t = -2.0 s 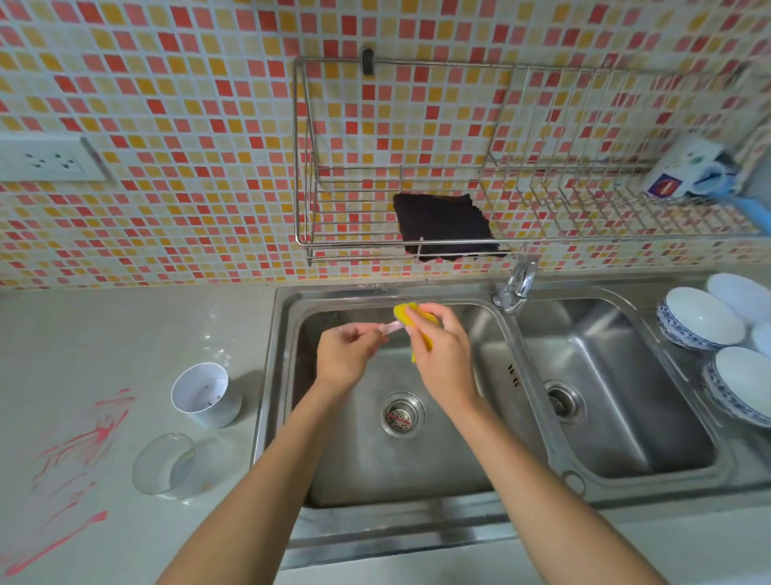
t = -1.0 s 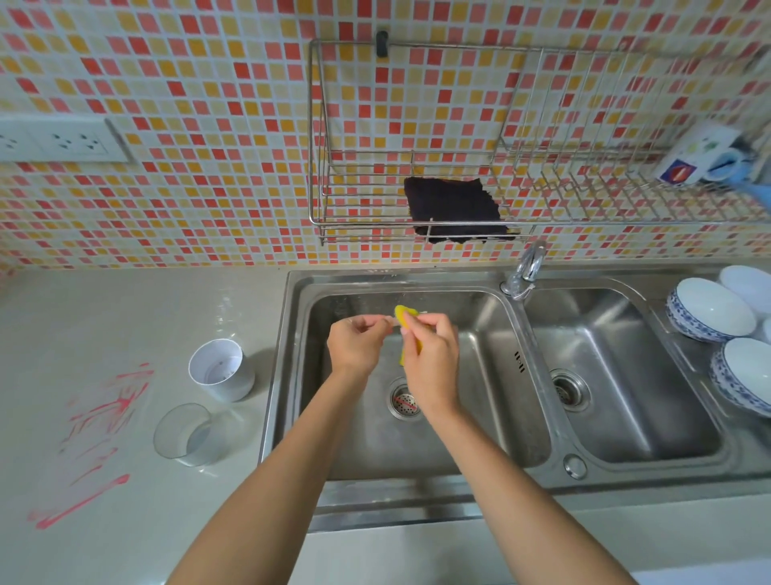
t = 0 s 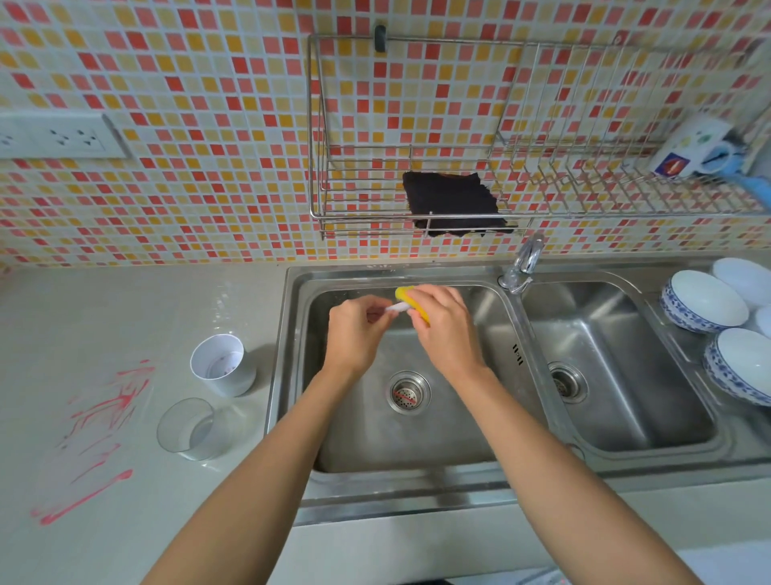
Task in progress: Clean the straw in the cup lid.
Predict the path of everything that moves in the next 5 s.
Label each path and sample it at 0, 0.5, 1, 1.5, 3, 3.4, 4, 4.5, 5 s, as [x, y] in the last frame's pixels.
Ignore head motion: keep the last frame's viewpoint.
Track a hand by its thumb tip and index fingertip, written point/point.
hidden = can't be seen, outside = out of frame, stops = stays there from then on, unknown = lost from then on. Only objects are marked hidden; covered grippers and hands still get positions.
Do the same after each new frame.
short translucent straw: [396, 308] [386, 305] [402, 309] [399, 316] [400, 309] [401, 308] [414, 320] [483, 313] [505, 307]
yellow and green sponge: [412, 303] [400, 308] [424, 307] [415, 314] [411, 304] [413, 305] [430, 316] [497, 312] [527, 299]
left hand: [393, 309]/[391, 305] [387, 301]/[385, 299] [387, 299]/[384, 303] [384, 304]/[387, 324] [390, 300]/[393, 311] [391, 296]/[392, 308] [413, 326]/[413, 311] [472, 305]/[468, 315] [496, 306]/[489, 300]
right hand: [416, 312]/[408, 289] [406, 318]/[396, 294] [428, 315]/[419, 294] [414, 326]/[410, 305] [419, 320]/[411, 291] [419, 320]/[411, 293] [435, 328]/[427, 308] [494, 320]/[492, 297] [527, 305]/[541, 278]

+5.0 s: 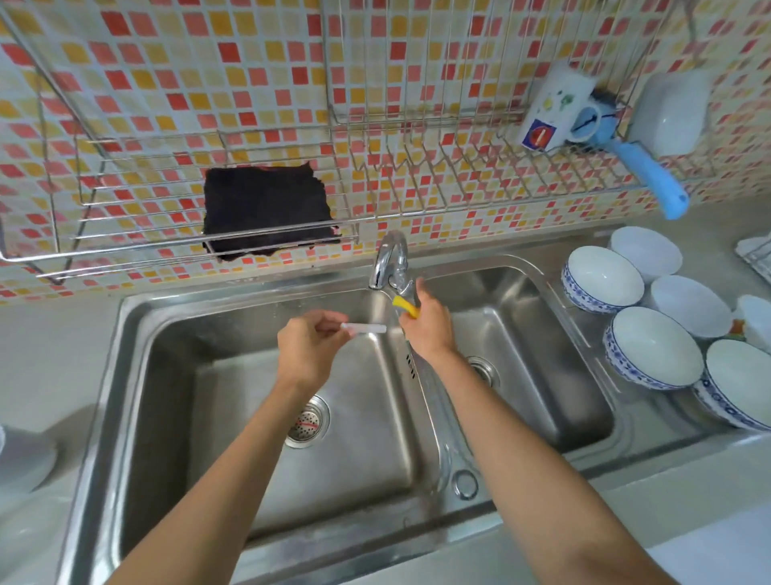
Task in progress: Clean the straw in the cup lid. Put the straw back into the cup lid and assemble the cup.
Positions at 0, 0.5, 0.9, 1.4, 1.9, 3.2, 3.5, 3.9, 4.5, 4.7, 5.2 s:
short translucent straw: [364, 328] [372, 322] [381, 316] [370, 334] [261, 390] [265, 379] [242, 376] [212, 391] [157, 417] [91, 395] outside
yellow and green sponge: [406, 306] [395, 302] [446, 362] [436, 380] [380, 344] [405, 309] [405, 301] [351, 379] [192, 263] [129, 161] [131, 204]
left hand: [351, 330]/[345, 322] [359, 322]/[355, 315] [377, 318]/[374, 308] [363, 325]/[359, 316] [266, 389]/[263, 383] [271, 377]/[262, 380] [249, 375]/[239, 374] [268, 431]/[264, 425] [164, 410]/[153, 410] [74, 387]/[70, 382] outside
right hand: [405, 315]/[420, 280] [395, 307]/[406, 272] [438, 363]/[458, 329] [440, 369]/[433, 348] [364, 319]/[363, 323] [397, 280]/[397, 280] [401, 289]/[395, 296] [336, 388]/[341, 384] [122, 258]/[134, 227] [50, 128]/[89, 135] [111, 195]/[117, 231]

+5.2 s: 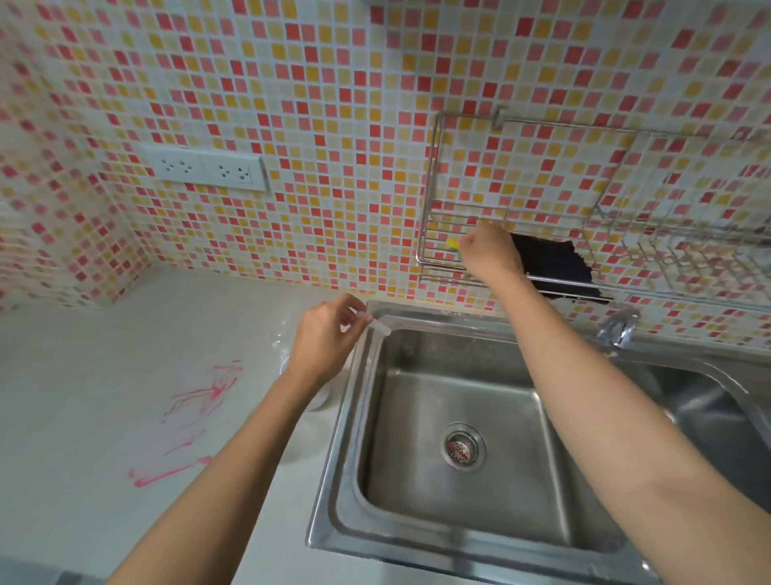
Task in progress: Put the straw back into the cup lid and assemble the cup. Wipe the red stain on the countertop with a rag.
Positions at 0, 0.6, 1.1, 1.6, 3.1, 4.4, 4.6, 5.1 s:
short translucent straw: [375, 323] [293, 374] [304, 377] [321, 368] hidden hidden hidden hidden
yellow and green sponge: [455, 244] [479, 254] stops
white cup lid: [317, 399] [317, 399] [313, 375] [321, 385] [268, 392] [275, 394] stops
clear plastic cup: [274, 434] [274, 434] [274, 434] [274, 434] [261, 424] hidden hidden [311, 412]
dark rag: [554, 267] [554, 267] [554, 267] [554, 267] [554, 267] [554, 267] [554, 267] [531, 250]
left hand: [370, 314]/[362, 309] [290, 365]/[289, 362] [304, 366]/[307, 359] [242, 465]/[237, 416] [286, 423]/[270, 384] [497, 264]/[480, 223] [500, 253]/[480, 211] [500, 252]/[475, 215]
right hand: [469, 238]/[470, 259] [308, 409]/[326, 366] [284, 403]/[314, 367] [302, 411]/[337, 373] [250, 412]/[275, 366] [530, 273]/[558, 239] [526, 240]/[557, 206] [539, 261]/[538, 254]

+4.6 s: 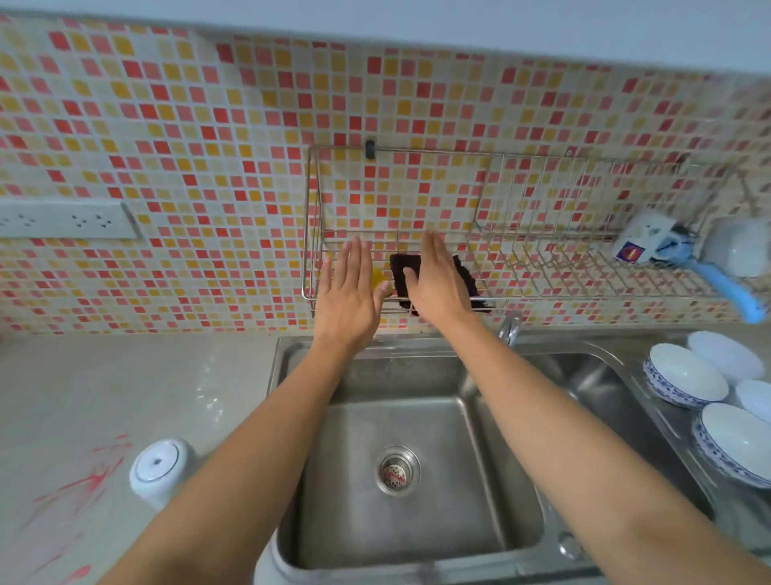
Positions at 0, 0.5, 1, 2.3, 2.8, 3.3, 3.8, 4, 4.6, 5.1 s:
white cup lid: [163, 470] [163, 470] [163, 470] outside outside outside outside outside outside outside
clear plastic cup: hidden [193, 491] hidden hidden hidden outside outside outside outside outside
dark rag: [422, 280] [423, 269] [380, 280] [81, 568] [48, 568] outside [14, 566] [105, 496] outside [166, 383]
left hand: [384, 280]/[360, 241] [383, 279]/[357, 245] [255, 389]/[216, 349] outside outside outside outside outside outside outside
right hand: [408, 263]/[431, 228] [427, 279]/[427, 273] [398, 274]/[384, 265] outside/[13, 546] outside outside outside [34, 499]/[71, 456] outside [110, 385]/[135, 361]

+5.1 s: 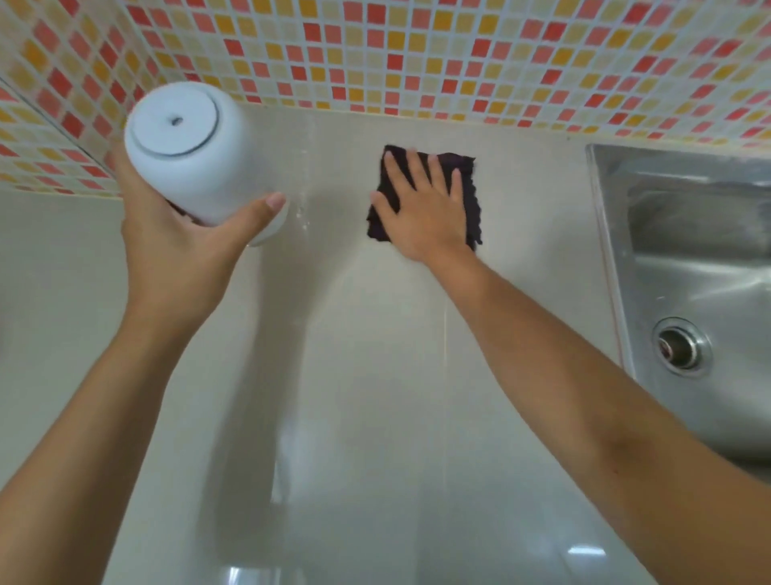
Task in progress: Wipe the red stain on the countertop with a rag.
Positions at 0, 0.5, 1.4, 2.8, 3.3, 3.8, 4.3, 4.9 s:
white cup lid: [193, 151] [208, 120] [286, 204] [349, 193] [282, 181] [405, 225] [475, 266] [473, 273]
clear plastic cup: [267, 227] [284, 211] [333, 277] [380, 253] [326, 247] hidden hidden [450, 296]
dark rag: [425, 199] [307, 333] [449, 483] [571, 466] [458, 236] [551, 354] [583, 383] [646, 412]
left hand: [276, 192]/[183, 133] [293, 168]/[183, 110] [364, 256]/[255, 172] [410, 232]/[331, 175] [350, 222]/[266, 163] [456, 267]/[378, 204] [518, 310]/[458, 232] [650, 413]/[654, 367]
right hand: [378, 193]/[393, 158] [251, 335]/[267, 283] [388, 482]/[402, 417] [505, 455]/[526, 397] [412, 221]/[438, 190] [493, 349]/[522, 299] [548, 358]/[566, 322] [670, 340]/[644, 343]

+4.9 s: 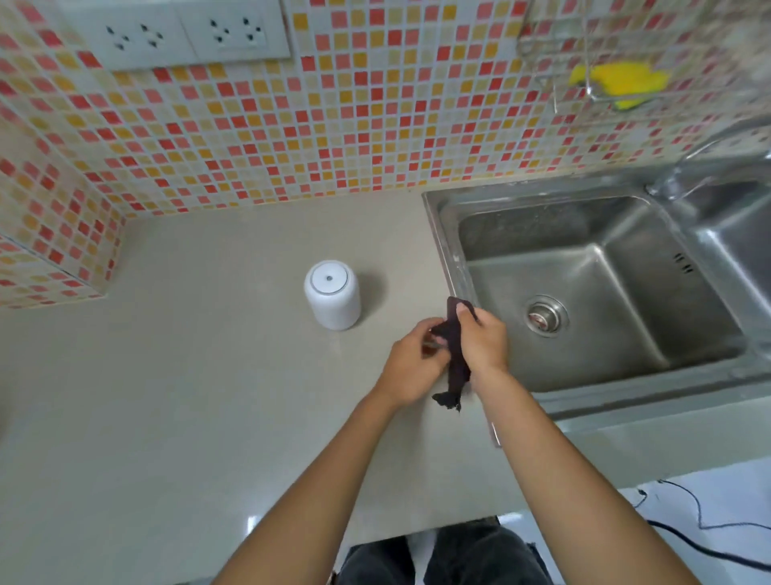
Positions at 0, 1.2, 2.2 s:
yellow and green sponge: [624, 82] [624, 82] [639, 59]
dark rag: [454, 352] outside [691, 81]
left hand: [445, 350]/[447, 323] outside [647, 69]/[623, 39]
right hand: [460, 306]/[452, 312] outside [706, 70]/[679, 70]

